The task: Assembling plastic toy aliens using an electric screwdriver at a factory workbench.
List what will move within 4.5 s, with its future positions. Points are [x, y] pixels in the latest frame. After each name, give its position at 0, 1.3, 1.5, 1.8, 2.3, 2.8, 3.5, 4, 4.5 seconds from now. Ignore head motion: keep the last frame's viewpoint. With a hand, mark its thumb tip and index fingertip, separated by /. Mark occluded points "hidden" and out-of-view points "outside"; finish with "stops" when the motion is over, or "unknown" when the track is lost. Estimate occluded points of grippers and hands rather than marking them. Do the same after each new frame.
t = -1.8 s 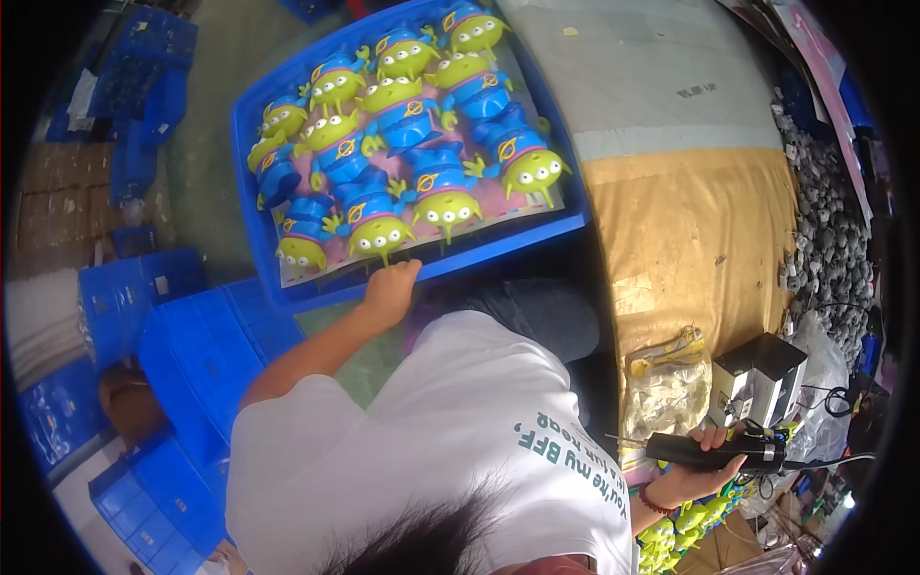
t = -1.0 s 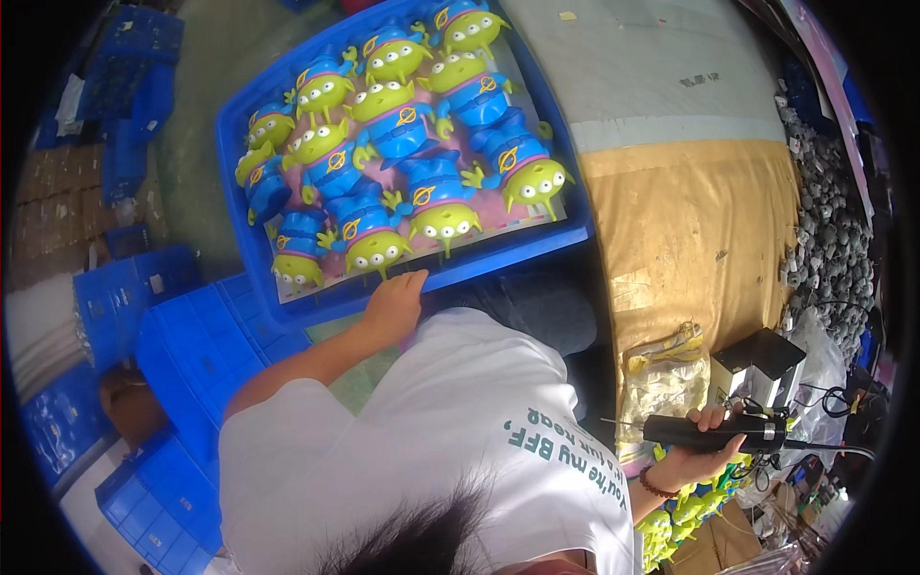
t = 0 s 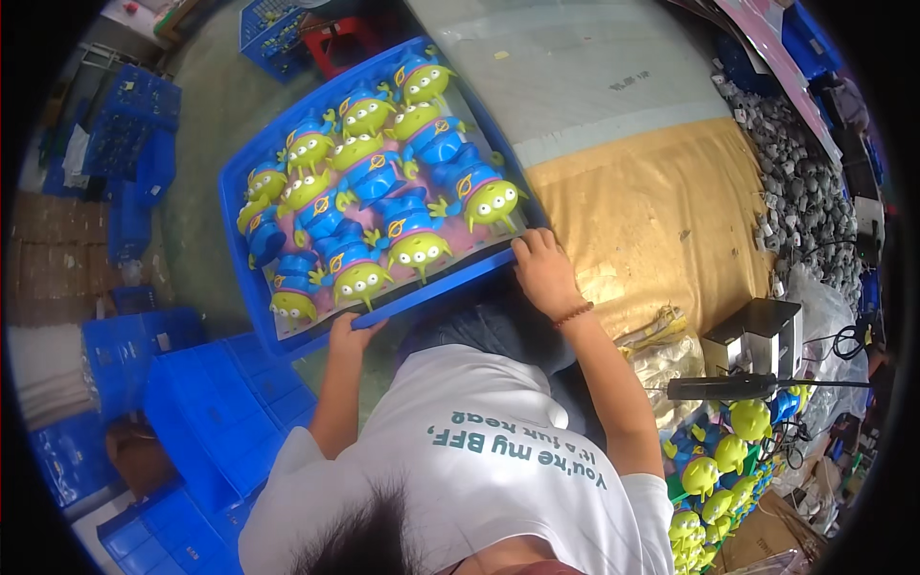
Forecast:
blue plastic bin of toy aliens: [374, 194] [357, 221] [364, 220] [367, 212] [365, 194] [390, 209] [438, 240] [457, 252] [457, 252]
green and blue toy alien: [260, 230] [260, 230] [260, 230] [260, 230] [260, 230] [260, 230] [260, 230] [513, 221] [507, 170]
left hand: [354, 313]/[362, 304] [322, 306]/[305, 302] [303, 299]/[285, 293] [270, 265]/[254, 252] [262, 219]/[248, 205] [280, 164]/[278, 141] [379, 125]/[388, 100] [461, 202]/[512, 185] [470, 213]/[500, 137]
right hand: [521, 260]/[518, 248] [468, 223]/[469, 218] [464, 286]/[465, 280] [459, 313]/[450, 304] [449, 226]/[452, 223] [414, 344]/[415, 336] [488, 346]/[482, 330] [699, 397]/[722, 403] [722, 380]/[726, 380]

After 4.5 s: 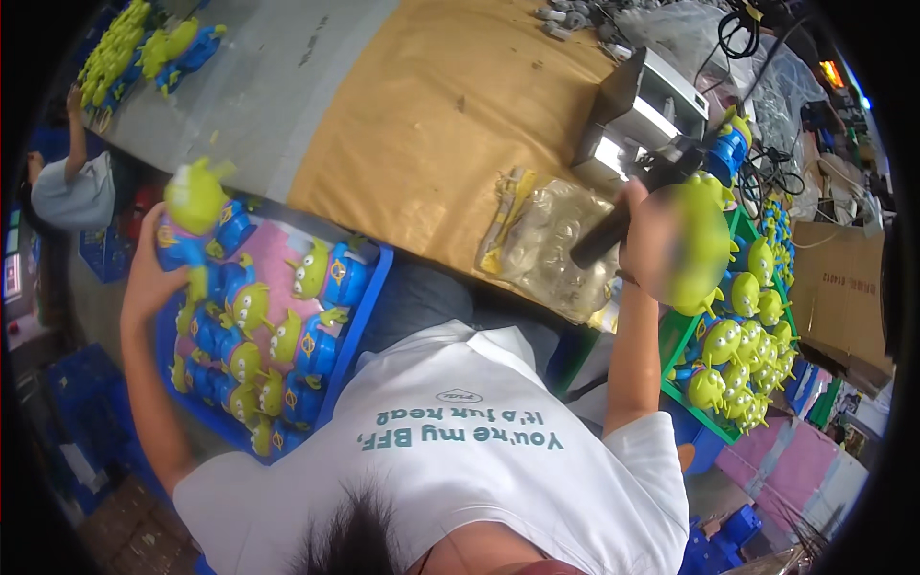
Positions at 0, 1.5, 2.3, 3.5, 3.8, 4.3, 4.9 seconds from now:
black electric screwdriver: [635, 206] [735, 274] [705, 282] [703, 243] [673, 273] [674, 263] [730, 127]
green and blue toy alien: [191, 223] [586, 245] [592, 242] [568, 234] [566, 233] [568, 232] [581, 247]
left hand: [199, 276]/[180, 205] [563, 279]/[602, 274] [562, 280]/[597, 269] [531, 253]/[541, 219] [532, 256]/[542, 221] [533, 279]/[528, 216] [525, 284]/[529, 229]
right hand: [630, 184]/[639, 180] [709, 268]/[734, 206] [642, 270]/[667, 251] [673, 253]/[689, 169] [609, 269]/[632, 243] [585, 252]/[608, 228] [711, 105]/[719, 102]

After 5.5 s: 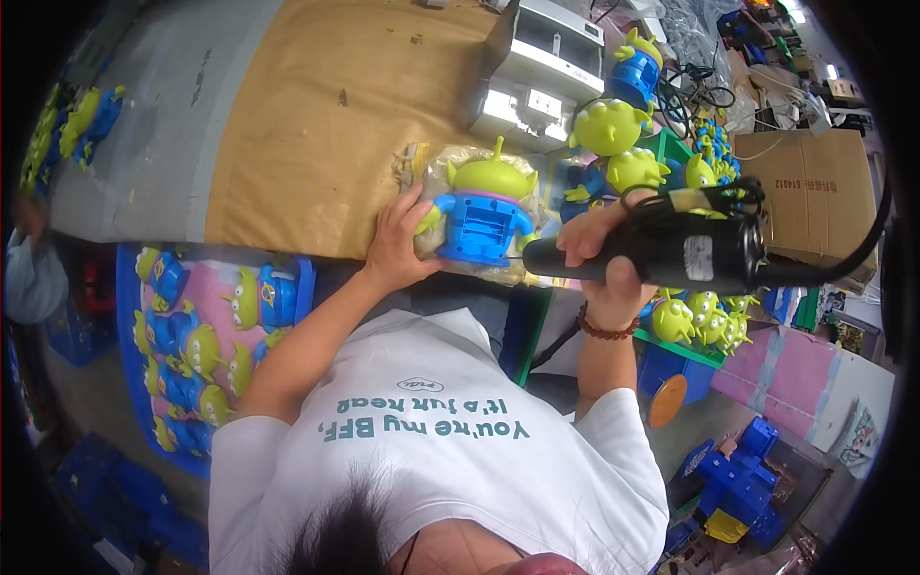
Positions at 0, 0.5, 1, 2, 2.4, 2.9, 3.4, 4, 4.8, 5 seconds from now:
black electric screwdriver: [654, 254] [616, 297] [681, 185] [584, 242] [551, 297] [695, 211] [685, 204] [682, 212] [673, 209] [667, 208]
small grey motor part: hidden hidden hidden hidden hidden [502, 9] [502, 9] [502, 9] outside hidden
left hand: [444, 258]/[430, 205] [440, 260]/[431, 209] [443, 258]/[428, 205] [449, 262]/[432, 205] [449, 263]/[430, 205] [424, 44]/[433, 11] outside outside outside [516, 5]/outside
right hand: [615, 273]/[625, 188] [550, 310]/[569, 276] [667, 188]/[661, 135] [515, 275]/[531, 185] [476, 311]/[492, 284] [719, 240]/[699, 180] [697, 217]/[685, 179] [693, 222]/[678, 186] [678, 214]/[669, 185] [673, 214]/[663, 184]

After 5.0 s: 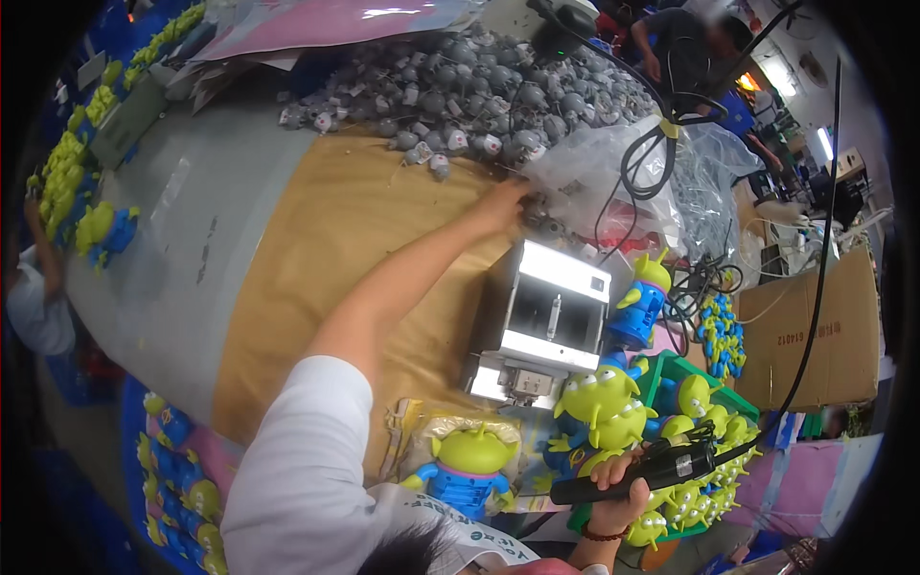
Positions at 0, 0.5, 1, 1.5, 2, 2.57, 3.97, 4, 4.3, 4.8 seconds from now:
black electric screwdriver: [638, 474] [635, 471] [638, 475] [634, 494] [622, 524] [625, 504] [548, 531] [550, 530] [556, 530] [592, 527]
green and blue toy alien: [466, 473] [466, 473] [466, 473] [466, 473] [465, 474] [456, 211] [499, 184] stops
green and blue toy alien: [264, 483] [264, 483] [264, 483] [264, 483] [264, 483] [264, 483] [264, 483] [264, 483] [264, 476] [250, 499]
small grey motor part: [438, 167] [427, 152] [449, 119] hidden hidden hidden hidden hidden hidden hidden
left hand: [522, 204]/[535, 193] [442, 165]/[434, 147] [451, 143]/[439, 122] [429, 179]/[427, 157] [424, 473]/[415, 461] [450, 245]/[426, 235] [224, 471]/[214, 455] [244, 479]/[237, 459] [287, 496]/[298, 474] [270, 515]/[228, 511]
right hand: [639, 487]/[642, 442] [634, 480]/[635, 442] [636, 483]/[635, 451] [629, 507]/[631, 468] [618, 538]/[619, 493] [621, 517]/[621, 479] [558, 534]/[549, 494] [560, 536]/[552, 495] [540, 542]/[543, 502] [562, 538]/[576, 504]

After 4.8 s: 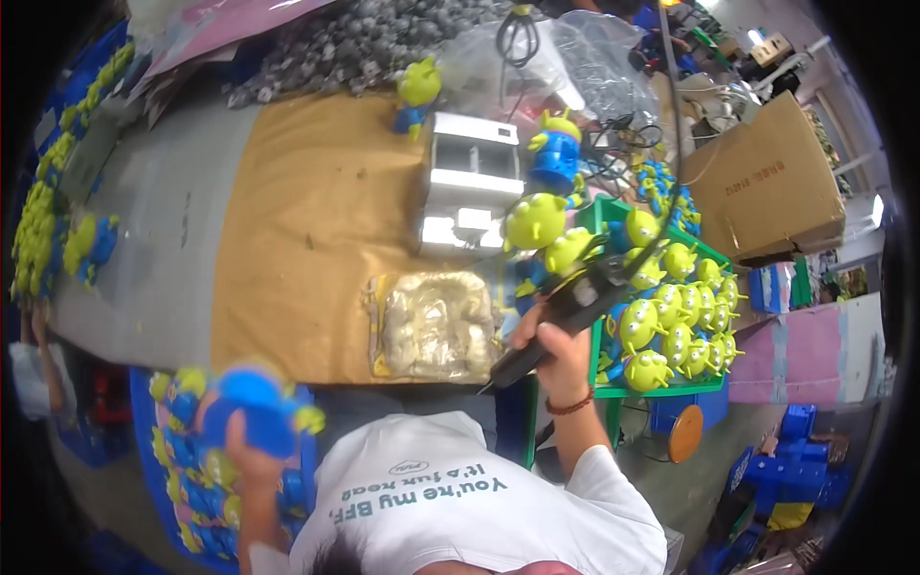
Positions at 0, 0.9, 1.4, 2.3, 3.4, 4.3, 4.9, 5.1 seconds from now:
black electric screwdriver: [565, 316] [523, 164] [557, 283] [534, 301] [503, 292] [478, 316] [572, 215] [540, 166]
green and blue toy alien: [252, 407] [440, 323] [444, 321] [445, 319] [438, 325] stops
left hand: [273, 423]/[229, 413] [431, 386]/[446, 367] [448, 349]/[474, 329] [453, 349]/[468, 333] [403, 348]/[396, 317] [427, 372]/[384, 319] [429, 372]/[393, 321] [429, 371]/[391, 323]
right hand: [538, 331]/[542, 300] [499, 157]/[496, 161] [527, 308]/[526, 240] [482, 327]/[491, 295] [479, 314]/[473, 238] [429, 348]/[437, 305] [566, 199]/[568, 171] [518, 147]/[529, 134]

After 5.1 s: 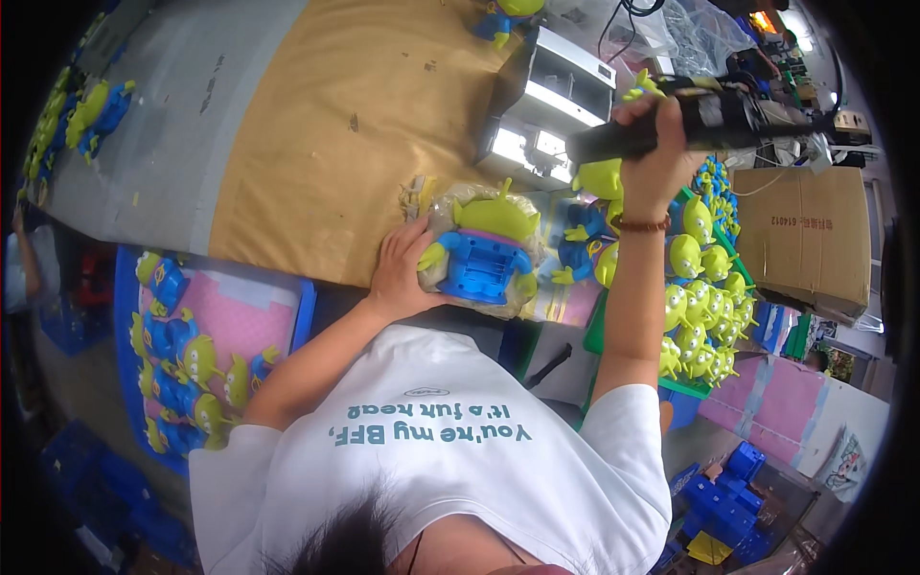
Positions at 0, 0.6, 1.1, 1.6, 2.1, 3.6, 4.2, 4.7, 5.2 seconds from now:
black electric screwdriver: [668, 126] [664, 278] [618, 345] [606, 355] [645, 274] [548, 356] [608, 319] [682, 290] [665, 274]
green and blue toy alien: [484, 252] [487, 248] [486, 248] [485, 251] [486, 248] [488, 248] [489, 245] [413, 8] outside
left hand: [456, 294]/[434, 233] [453, 288]/[432, 233] [453, 289]/[434, 239] [451, 292]/[431, 243] [449, 291]/[433, 241] [456, 297]/[436, 242] [463, 257]/[443, 241] [400, 33]/[385, 40] [469, 12]/[446, 14]
right hand: [656, 98]/[666, 92] [690, 307]/[642, 213] [584, 385]/[591, 313] [561, 381]/[568, 338] [633, 298]/[611, 244] [489, 390]/[505, 328] [565, 371]/[573, 290] [709, 326]/[688, 275] [689, 300]/[666, 256]

